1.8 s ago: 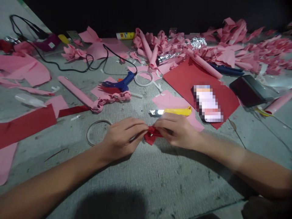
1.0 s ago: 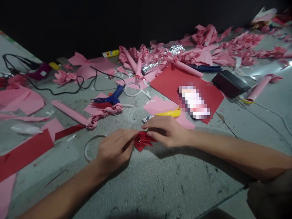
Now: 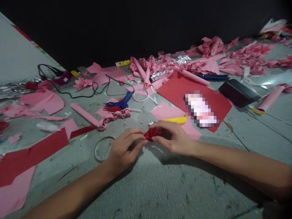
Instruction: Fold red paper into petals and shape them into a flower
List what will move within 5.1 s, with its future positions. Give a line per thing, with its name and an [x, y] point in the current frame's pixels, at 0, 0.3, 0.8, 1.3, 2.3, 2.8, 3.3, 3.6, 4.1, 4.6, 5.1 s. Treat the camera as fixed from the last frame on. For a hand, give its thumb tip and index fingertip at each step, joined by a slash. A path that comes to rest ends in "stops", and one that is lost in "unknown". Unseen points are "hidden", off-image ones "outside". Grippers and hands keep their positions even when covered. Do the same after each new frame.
folded red paper flower: [152, 134] [151, 138] [151, 142] [152, 144] [152, 141] [153, 144] [156, 148] [155, 147] [155, 144] [150, 152] [151, 154]
left hand: [144, 140]/[145, 140] [148, 143]/[147, 136] [144, 142]/[147, 140] [145, 145]/[148, 145] [149, 144]/[147, 141] [151, 145]/[148, 146] [151, 145]/[149, 146] [151, 146]/[149, 147] [149, 143]/[147, 142] [150, 143]/[147, 144] [149, 145]/[148, 146]
right hand: [155, 137]/[148, 130] [153, 140]/[149, 135] [153, 145]/[147, 142] [152, 148]/[149, 144] [151, 146]/[149, 140] [158, 142]/[150, 142] [150, 148]/[150, 146] [151, 153]/[153, 146] [151, 143]/[151, 137] [154, 145]/[150, 141] [149, 143]/[152, 146]

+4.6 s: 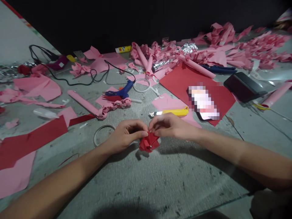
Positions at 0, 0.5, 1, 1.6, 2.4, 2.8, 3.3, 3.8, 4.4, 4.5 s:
folded red paper flower: [150, 142] [151, 143] [152, 146] [153, 149] [155, 145] [157, 145] [156, 143] [155, 145] stops
left hand: [150, 134]/[147, 135] [149, 135]/[148, 137] [152, 138]/[150, 140] [153, 143]/[151, 144] [152, 138]/[151, 141] [149, 139]/[150, 142] [151, 140]/[150, 141] [151, 141]/[150, 146] [153, 142]/[152, 144] [153, 141]/[152, 144]
right hand: [154, 135]/[150, 131] [150, 133]/[152, 136] [149, 147]/[154, 144] [151, 151]/[155, 146] [151, 146]/[153, 143] [150, 144]/[151, 142] [152, 142]/[153, 140] [153, 144]/[153, 144] [155, 145]/[154, 145] [156, 143]/[154, 144]

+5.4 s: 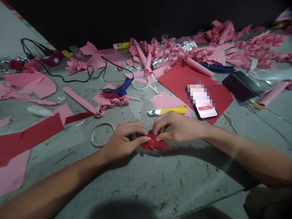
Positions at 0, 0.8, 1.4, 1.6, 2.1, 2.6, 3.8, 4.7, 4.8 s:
folded red paper flower: [154, 142] [154, 143] [154, 143] [154, 143] [154, 144] [154, 144] [154, 137] [154, 135] [154, 135]
left hand: [149, 137]/[148, 141] [150, 139]/[150, 141] [150, 138]/[149, 142] [151, 139]/[149, 142] [151, 138]/[150, 140] [149, 139]/[150, 140] [149, 137]/[150, 133] stops
right hand: [155, 141]/[153, 142] [156, 141]/[156, 144] [153, 142]/[155, 143] [155, 142]/[158, 144] [159, 139]/[155, 143] [160, 139]/[158, 146] [155, 134]/[156, 136] [153, 131]/[153, 134] [154, 131]/[152, 134]

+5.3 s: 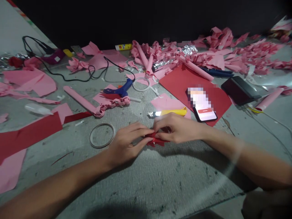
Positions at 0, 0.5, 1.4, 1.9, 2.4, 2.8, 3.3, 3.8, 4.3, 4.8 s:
folded red paper flower: [155, 139] [151, 137] [151, 139] [152, 141] [152, 140] [152, 139] [150, 137] [150, 137] [150, 136] [147, 130]
left hand: [151, 139]/[155, 133] [148, 135]/[150, 134] [149, 136]/[152, 136] [149, 131]/[150, 135] [149, 131]/[149, 133] [150, 135]/[149, 138] [147, 135]/[149, 135] [144, 134]/[147, 134] [145, 136]/[149, 134] [148, 133]/[147, 129]
right hand: [157, 135]/[157, 140] [156, 136]/[154, 140] [156, 138]/[155, 141] [154, 139]/[154, 140] [152, 138]/[155, 139] [152, 136]/[152, 139] [157, 132]/[154, 139] [152, 131]/[149, 137] [151, 136]/[149, 139] [152, 129]/[148, 131]

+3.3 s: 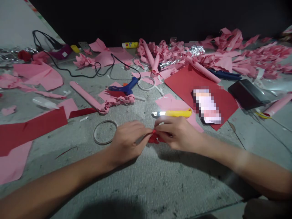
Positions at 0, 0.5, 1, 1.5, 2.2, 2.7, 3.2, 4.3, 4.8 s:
folded red paper flower: [154, 137] [155, 137] [154, 136] [152, 130] [159, 142] [160, 145] [160, 146] [158, 144] [158, 139]
left hand: [151, 134]/[153, 135] [148, 133]/[151, 134] [150, 136]/[154, 134] [152, 132]/[152, 128] [152, 138]/[154, 140] [152, 141]/[153, 146] [153, 141]/[152, 144] [150, 137]/[149, 140] [149, 135]/[146, 141]
right hand: [161, 132]/[158, 139] [157, 131]/[153, 136] [156, 135]/[153, 138] [156, 129]/[153, 130] [153, 139]/[154, 134] [156, 142]/[155, 140] [157, 138]/[154, 141] [156, 141]/[155, 137] [158, 134]/[156, 135]

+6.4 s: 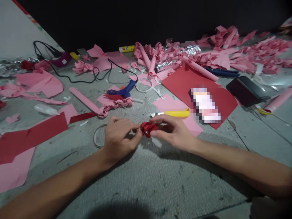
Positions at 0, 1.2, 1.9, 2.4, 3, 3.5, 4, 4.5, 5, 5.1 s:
folded red paper flower: [148, 129] [149, 129] [153, 140] [150, 138] [151, 138] [150, 143] [155, 142] [152, 139] stops
left hand: [141, 126]/[140, 131] [148, 129]/[145, 125] [149, 137]/[151, 136] [149, 134]/[150, 137] [149, 133]/[149, 138] [149, 136]/[149, 140] [149, 138]/[148, 141] [149, 137]/[149, 139] [147, 137]/[144, 142] [147, 137]/[144, 142]
right hand: [149, 133]/[149, 123] [154, 126]/[153, 126] [151, 132]/[152, 133] [156, 137]/[152, 133] [155, 137]/[151, 134] [153, 141]/[152, 138] [153, 140]/[155, 141] [153, 143]/[155, 143] [157, 140]/[154, 143] [156, 139]/[153, 143]

